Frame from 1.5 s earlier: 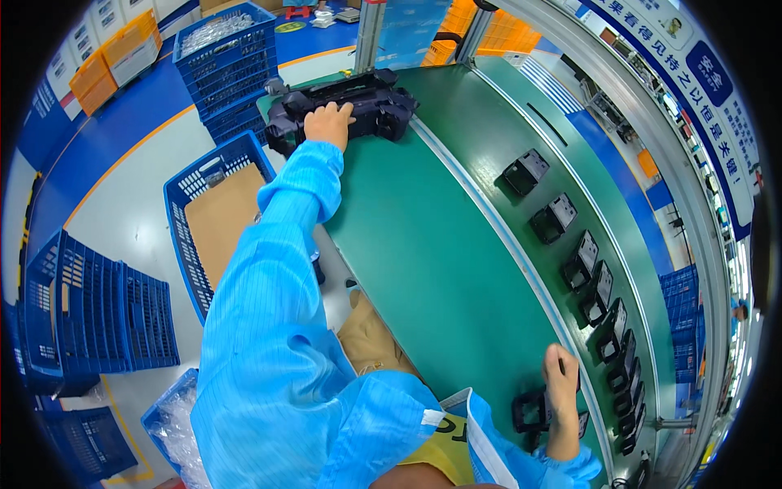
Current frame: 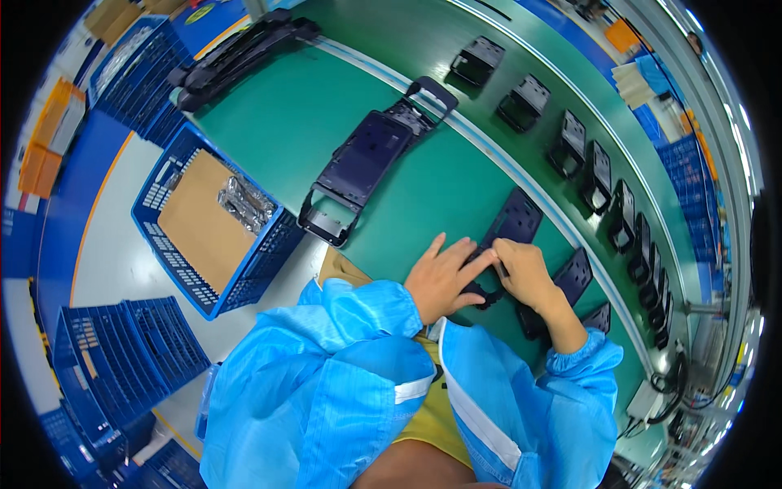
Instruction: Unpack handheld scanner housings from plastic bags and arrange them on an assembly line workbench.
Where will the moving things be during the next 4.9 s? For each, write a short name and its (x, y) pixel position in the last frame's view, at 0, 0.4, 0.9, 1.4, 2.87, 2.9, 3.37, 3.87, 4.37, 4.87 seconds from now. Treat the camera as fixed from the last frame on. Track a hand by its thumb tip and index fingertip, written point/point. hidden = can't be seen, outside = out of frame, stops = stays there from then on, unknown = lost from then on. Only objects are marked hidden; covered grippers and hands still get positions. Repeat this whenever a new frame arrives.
dark scanner housing: (354, 175) (354, 175) (363, 171) (309, 114) (319, 114) (319, 114) (319, 114) (319, 114) (396, 153) (437, 202)
dark scanner housing: (415, 112) (415, 112) (415, 112) (387, 137) (458, 181) (459, 184) (457, 175) (458, 182) (474, 194) (500, 216)
dark scanner housing: (503, 242) (497, 246) (497, 246) (497, 246) (497, 246) (497, 246) (497, 246) (497, 246) (514, 250) (525, 282)
left hand: (473, 297)/(489, 252) (461, 282)/(465, 235) (357, 224)/(296, 192) (316, 144)/(268, 113) (438, 231)/(436, 224) (436, 229)/(435, 222) (413, 218)/(416, 208) (329, 145)/(309, 126) (394, 170)/(382, 156) (276, 89)/(239, 64)
right hand: (489, 261)/(500, 259) (546, 200)/(538, 213) (331, 201)/(354, 197) (444, 88)/(449, 106) (487, 181)/(488, 183) (499, 169)/(500, 175) (507, 403)/(502, 411) (598, 432)/(602, 436) (447, 246)/(455, 197) (503, 255)/(511, 215)

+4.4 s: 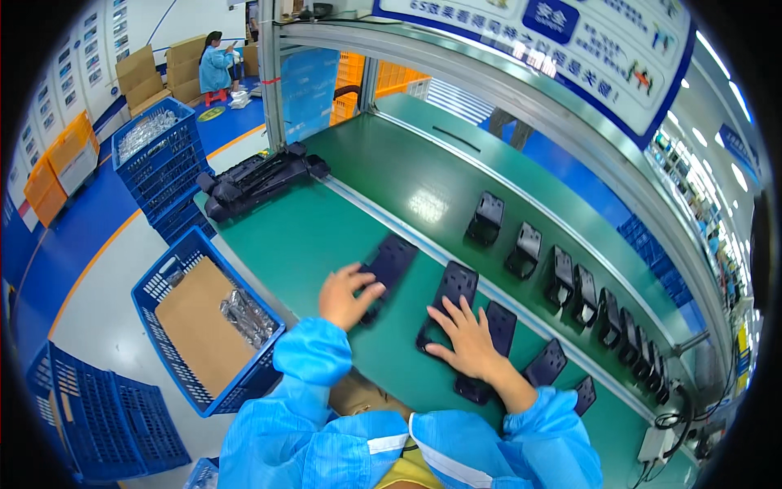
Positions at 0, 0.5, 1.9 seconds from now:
dark scanner housing: (382, 276) (418, 312) (418, 312)
dark scanner housing: (448, 306) (471, 320) (464, 336)
dark scanner housing: (489, 348) (501, 372) hidden
dark scanner housing: hidden (252, 185) (268, 218)
left hand: (381, 291)/(371, 280) (283, 213)/(254, 184) (260, 261)/(258, 245)
right hand: (429, 351)/(433, 310) (477, 350)/(481, 317) (388, 242)/(386, 225)

